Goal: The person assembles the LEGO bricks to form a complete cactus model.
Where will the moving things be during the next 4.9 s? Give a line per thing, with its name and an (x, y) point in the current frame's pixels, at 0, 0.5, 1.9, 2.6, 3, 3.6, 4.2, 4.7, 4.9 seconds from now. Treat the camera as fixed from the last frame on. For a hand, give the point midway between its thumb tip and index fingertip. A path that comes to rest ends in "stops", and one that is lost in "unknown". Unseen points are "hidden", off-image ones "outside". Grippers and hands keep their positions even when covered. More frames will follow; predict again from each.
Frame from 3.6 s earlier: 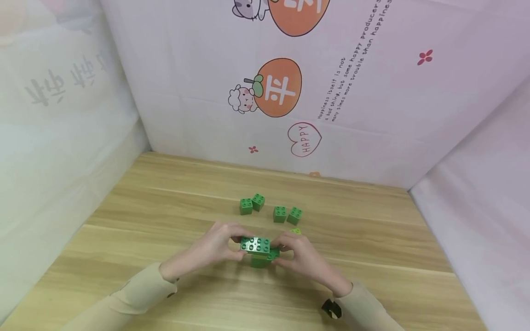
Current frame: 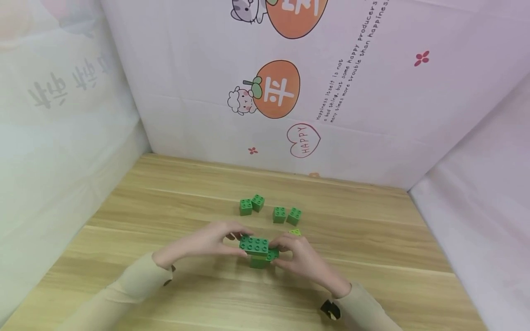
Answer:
green 2x2 LEGO brick: (246, 207) (246, 207) (246, 207) (246, 207) (245, 206) (241, 209) (240, 214) (240, 219) (240, 220)
left hand: (258, 245) (248, 217) (253, 203) (253, 206) (253, 206) (248, 209) (247, 214) (247, 217) (247, 219)

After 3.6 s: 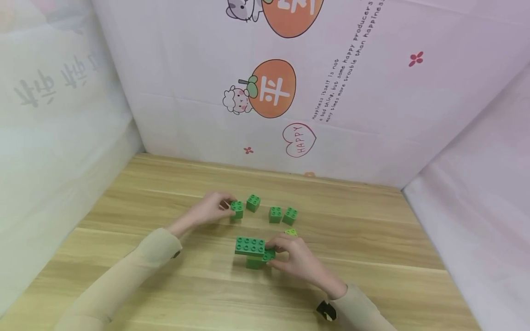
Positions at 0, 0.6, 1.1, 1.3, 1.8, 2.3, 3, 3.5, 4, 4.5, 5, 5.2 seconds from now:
green 2x2 LEGO brick: (237, 210) (236, 215) (236, 219) (236, 220) (236, 225) (235, 232) (236, 237) stops
left hand: (244, 209) (243, 214) (243, 217) (242, 219) (243, 225) (243, 231) (242, 237) (243, 238) stops
right hand: (274, 256) (274, 256) (274, 256) (274, 256) (275, 257) (275, 256) (275, 256) (275, 255) (274, 255) (271, 250) (267, 247) (267, 247)

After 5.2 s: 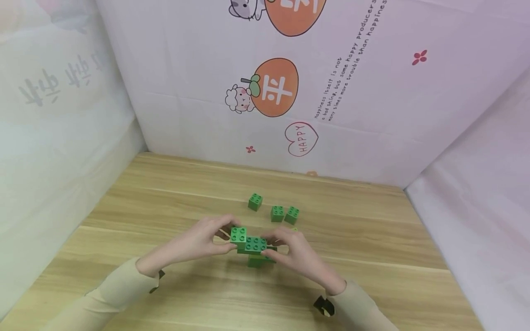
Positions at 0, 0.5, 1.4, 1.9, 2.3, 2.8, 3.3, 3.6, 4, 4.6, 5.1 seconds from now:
left hand: (247, 239) (247, 241) (247, 241) (248, 240) (247, 241) (249, 241) (251, 244) (254, 247) stops
right hand: (269, 246) (270, 247) (270, 247) (269, 247) (269, 247) (269, 246) (270, 246) (270, 247) (271, 244) (293, 235) (299, 234)

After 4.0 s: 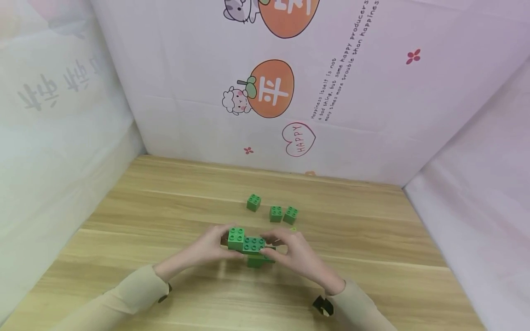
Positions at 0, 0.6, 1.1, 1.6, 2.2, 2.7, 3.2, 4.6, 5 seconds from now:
small lime green LEGO plate: (293, 229) (293, 229) (290, 234) (290, 234) (289, 236) (290, 239) (289, 239) (284, 240) (282, 241)
right hand: (268, 244) (290, 234) (297, 234) (300, 234) (298, 238) (297, 241) (297, 241) (292, 242) (291, 242)

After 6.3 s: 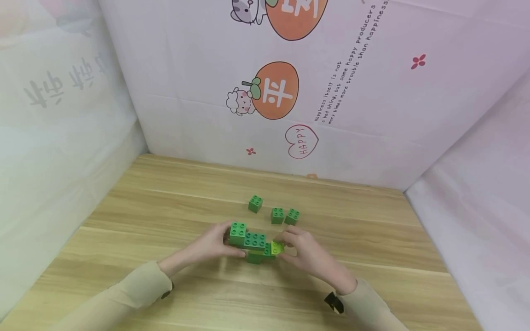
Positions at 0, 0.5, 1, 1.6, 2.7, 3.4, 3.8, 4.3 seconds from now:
right hand: (284, 250) (284, 250) (284, 250) (283, 251) (283, 250) (287, 240) (295, 227) (303, 214)

